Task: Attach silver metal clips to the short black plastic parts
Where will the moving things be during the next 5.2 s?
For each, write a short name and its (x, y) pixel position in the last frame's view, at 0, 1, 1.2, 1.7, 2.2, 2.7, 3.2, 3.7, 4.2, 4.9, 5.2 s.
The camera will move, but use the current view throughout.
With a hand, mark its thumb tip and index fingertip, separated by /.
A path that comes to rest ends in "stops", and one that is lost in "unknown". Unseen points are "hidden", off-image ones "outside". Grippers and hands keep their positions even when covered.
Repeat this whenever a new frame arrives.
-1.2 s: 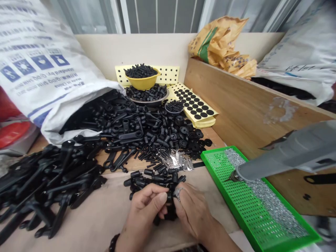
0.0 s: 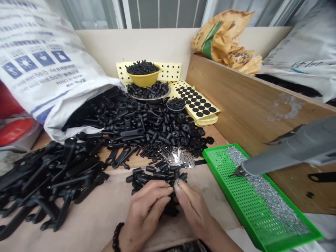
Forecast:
short black plastic socket: (172, 193) (124, 191) (125, 190) hidden hidden hidden hidden hidden hidden hidden hidden
short black plastic socket: hidden hidden hidden hidden hidden hidden (157, 151) (166, 169) (166, 178) (164, 186) (165, 189)
thin black threaded pin: hidden hidden hidden hidden (161, 163) (175, 157) (175, 155) (171, 170) (170, 179) hidden hidden
left hand: (166, 197)/(174, 192) (126, 193)/(128, 190) (124, 193)/(127, 188) (147, 161)/(148, 168) (155, 163)/(155, 169) (158, 146)/(156, 146) (158, 151)/(160, 149) (167, 170)/(170, 168) (165, 178)/(170, 176) (163, 183)/(166, 184) (164, 185)/(166, 185)
right hand: (177, 188)/(176, 203) (166, 183)/(171, 193) (169, 177)/(176, 187) (175, 169)/(179, 178) (170, 165)/(171, 173) (178, 159)/(179, 166) (182, 157)/(181, 164) (177, 174)/(175, 180) (175, 182)/(174, 192) (173, 188)/(172, 197) (174, 191)/(173, 200)

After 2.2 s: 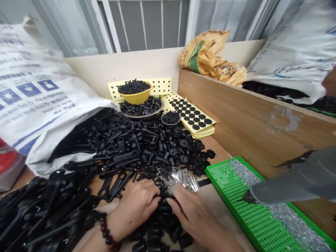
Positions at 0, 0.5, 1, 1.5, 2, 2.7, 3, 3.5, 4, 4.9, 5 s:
short black plastic socket: hidden hidden (158, 178) (170, 206) (171, 218) (169, 230) (170, 234) (171, 243) (171, 250) (175, 212) (175, 210)
thin black threaded pin: (163, 194) (179, 185) (177, 183) (175, 206) (176, 219) hidden hidden hidden hidden hidden hidden
left hand: (156, 194)/(157, 201) (158, 170)/(156, 169) (158, 179)/(160, 174) (170, 208)/(174, 203) (169, 220)/(175, 215) (168, 228)/(171, 225) (169, 232)/(171, 227) (164, 242)/(172, 239) (165, 251)/(171, 250) (174, 222)/(179, 229) (175, 221)/(179, 229)
right hand: (173, 197)/(176, 206) (182, 187)/(184, 196) (186, 186)/(186, 194) (183, 212)/(182, 218) (183, 223)/(182, 237) (181, 233)/(181, 244) (182, 236)/(182, 248) (181, 251)/outside (178, 248)/outside (192, 206)/(198, 220) (191, 205)/(196, 218)

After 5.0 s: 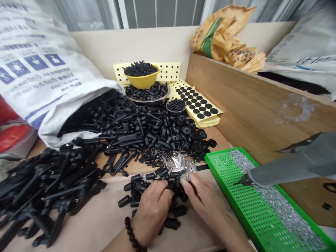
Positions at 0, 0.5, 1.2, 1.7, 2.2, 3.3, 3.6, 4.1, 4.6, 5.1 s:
short black plastic socket: hidden hidden hidden hidden (150, 139) (165, 191) (164, 192) (166, 195) (167, 201) (168, 203)
thin black threaded pin: hidden hidden (163, 169) (171, 165) (172, 162) hidden hidden hidden hidden hidden
left hand: (170, 193)/(173, 200) (150, 167)/(150, 172) (155, 166)/(158, 168) (149, 146)/(155, 148) (152, 142)/(155, 138) (164, 189)/(163, 187) (163, 190)/(162, 189) (166, 196)/(163, 192) (164, 202)/(168, 202) (165, 200)/(164, 198)
right hand: (186, 181)/(189, 191) (181, 177)/(185, 188) (171, 170)/(173, 179) (175, 166)/(175, 174) (179, 164)/(177, 172) (174, 192)/(172, 203) (174, 197)/(172, 206) (175, 196)/(172, 209) (174, 194)/(170, 208) (176, 203)/(174, 214)

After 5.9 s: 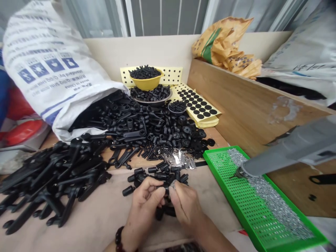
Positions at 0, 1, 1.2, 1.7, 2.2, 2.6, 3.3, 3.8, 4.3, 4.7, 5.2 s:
short black plastic socket: (166, 190) (167, 190) (167, 190) (169, 196) (168, 196) (168, 198) (170, 200) (168, 200) (167, 204) stops
left hand: (165, 189)/(163, 188) (166, 187)/(165, 188) (166, 188)/(164, 188) (168, 194)/(166, 191) (167, 193)/(165, 193) (167, 196)/(165, 194) (166, 203)/(171, 205) (168, 197)/(165, 198) (166, 193)/(162, 208) (168, 200)/(165, 202) (169, 202)/(166, 203)
right hand: (173, 189)/(171, 202) (176, 193)/(176, 202) (176, 193)/(176, 203) (175, 193)/(178, 209) (175, 198)/(176, 211) (176, 199)/(177, 213) (175, 194)/(177, 212) (177, 203)/(176, 216) (177, 207)/(177, 220) (177, 205)/(176, 219) (175, 205)/(175, 219)

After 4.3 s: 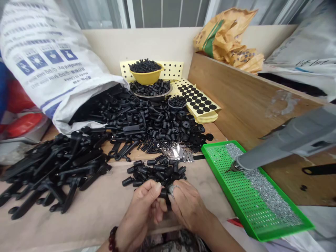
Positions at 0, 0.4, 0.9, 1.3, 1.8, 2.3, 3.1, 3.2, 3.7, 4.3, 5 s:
short black plastic socket: (164, 193) (166, 193) (166, 193) (166, 187) (141, 166) hidden hidden hidden hidden hidden hidden
thin black threaded pin: hidden hidden hidden hidden hidden hidden hidden hidden hidden (168, 148) (177, 142)
left hand: (163, 182)/(159, 196) (165, 188)/(162, 190) (166, 190)/(163, 191) (167, 191)/(170, 186) (142, 167)/(147, 165) (147, 152)/(149, 157) (154, 150)/(157, 151) (154, 147)/(157, 149) (164, 150)/(161, 153) (166, 147)/(167, 150) (158, 129)/(164, 127)
right hand: (174, 195)/(173, 207) (173, 193)/(172, 206) (172, 193)/(171, 205) (177, 188)/(180, 200) (172, 191)/(173, 195) (170, 168)/(174, 176) (172, 148)/(178, 158) (172, 148)/(177, 158) (174, 148)/(177, 156) (174, 148)/(172, 154) (182, 144)/(177, 149)

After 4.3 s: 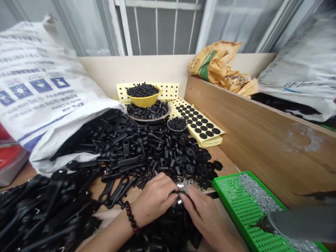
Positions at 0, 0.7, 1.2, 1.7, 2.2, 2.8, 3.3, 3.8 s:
short black plastic socket: hidden (164, 162) (165, 216) (160, 229) (167, 240) (172, 246) (168, 247) (169, 248)
thin black threaded pin: (178, 192) (190, 188) (176, 213) (172, 230) hidden hidden hidden hidden
left hand: (175, 191)/(176, 194) (163, 166)/(170, 162) (172, 223)/(176, 222) (161, 233)/(168, 220) (166, 244)/(170, 238) outside/(173, 251) (167, 243)/(168, 244) (166, 247)/(166, 242)
right hand: (185, 193)/(183, 201) (197, 194)/(191, 199) (185, 227)/(178, 206) (183, 232)/(177, 237) (187, 250)/(177, 236) outside/(170, 247) outside/(175, 251) (181, 251)/(174, 244)

